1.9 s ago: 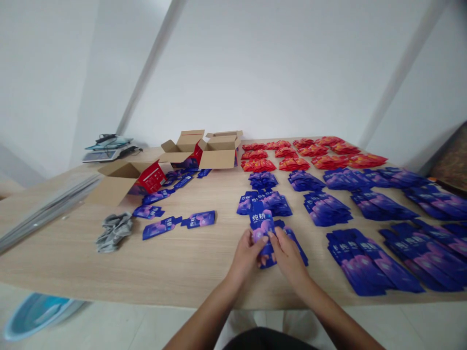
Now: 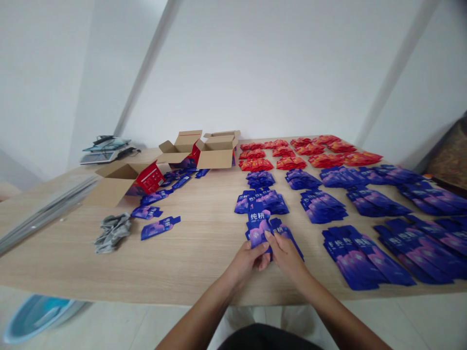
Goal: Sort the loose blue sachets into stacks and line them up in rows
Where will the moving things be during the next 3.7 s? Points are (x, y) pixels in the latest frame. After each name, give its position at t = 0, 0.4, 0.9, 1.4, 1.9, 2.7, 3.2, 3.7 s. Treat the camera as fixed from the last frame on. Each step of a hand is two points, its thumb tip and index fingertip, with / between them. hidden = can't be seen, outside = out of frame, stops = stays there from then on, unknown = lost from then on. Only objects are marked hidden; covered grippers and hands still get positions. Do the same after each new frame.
blue sachet: (159, 227) (159, 227) (175, 226) (206, 241) (250, 234) hidden hidden hidden
blue sachet: (146, 213) (146, 213) (146, 213) (146, 213) (146, 213) (142, 212) (174, 216) (198, 225)
left hand: (268, 241)/(265, 262) (234, 228)/(233, 244) (195, 232)/(191, 222) (215, 234)/(210, 230) (254, 233)/(254, 231) (167, 211)/(160, 206) (190, 223)/(189, 215) (202, 224)/(194, 225)
right hand: (266, 234)/(268, 249) (269, 237)/(276, 254) (257, 261)/(259, 237) (258, 256)/(256, 235) (257, 236)/(256, 250) (287, 237)/(289, 237) (272, 238)/(270, 240) (270, 245)/(267, 249)

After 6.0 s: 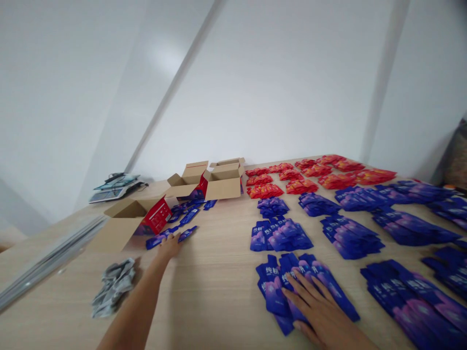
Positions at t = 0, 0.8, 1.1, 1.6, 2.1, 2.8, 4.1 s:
blue sachet: (186, 234) (294, 282) (302, 287) (305, 287) (276, 292) hidden hidden
left hand: (179, 243)/(179, 236) (298, 277)/(308, 308) (322, 305)/(317, 309) (298, 286)/(295, 291) (275, 278)/(266, 267) (288, 311)/(306, 282) (296, 307)/(297, 283)
right hand: (299, 320)/(282, 292) (301, 275)/(295, 277) (310, 276)/(311, 284) (317, 272)/(311, 271) (311, 280)/(300, 277) (338, 279)/(330, 258) (338, 274)/(329, 262)

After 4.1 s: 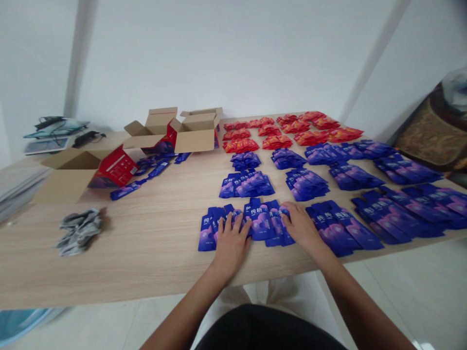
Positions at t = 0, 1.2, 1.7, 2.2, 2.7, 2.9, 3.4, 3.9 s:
stack of blue sachets: (250, 225) (246, 228) (243, 229) (239, 228) (236, 229) (244, 234) (245, 229) (249, 230)
left hand: (248, 237)/(252, 221) (201, 217)/(202, 204) (222, 233)/(224, 213) (207, 226)/(198, 216) (239, 223)/(236, 215) (247, 229)/(244, 218) (253, 232)/(243, 214) (254, 235)/(239, 205)
right hand: (286, 214)/(282, 205) (244, 230)/(237, 219) (245, 229)/(240, 219) (267, 228)/(276, 210) (247, 230)/(246, 213) (252, 229)/(251, 212) (256, 229)/(252, 211) (254, 230)/(262, 203)

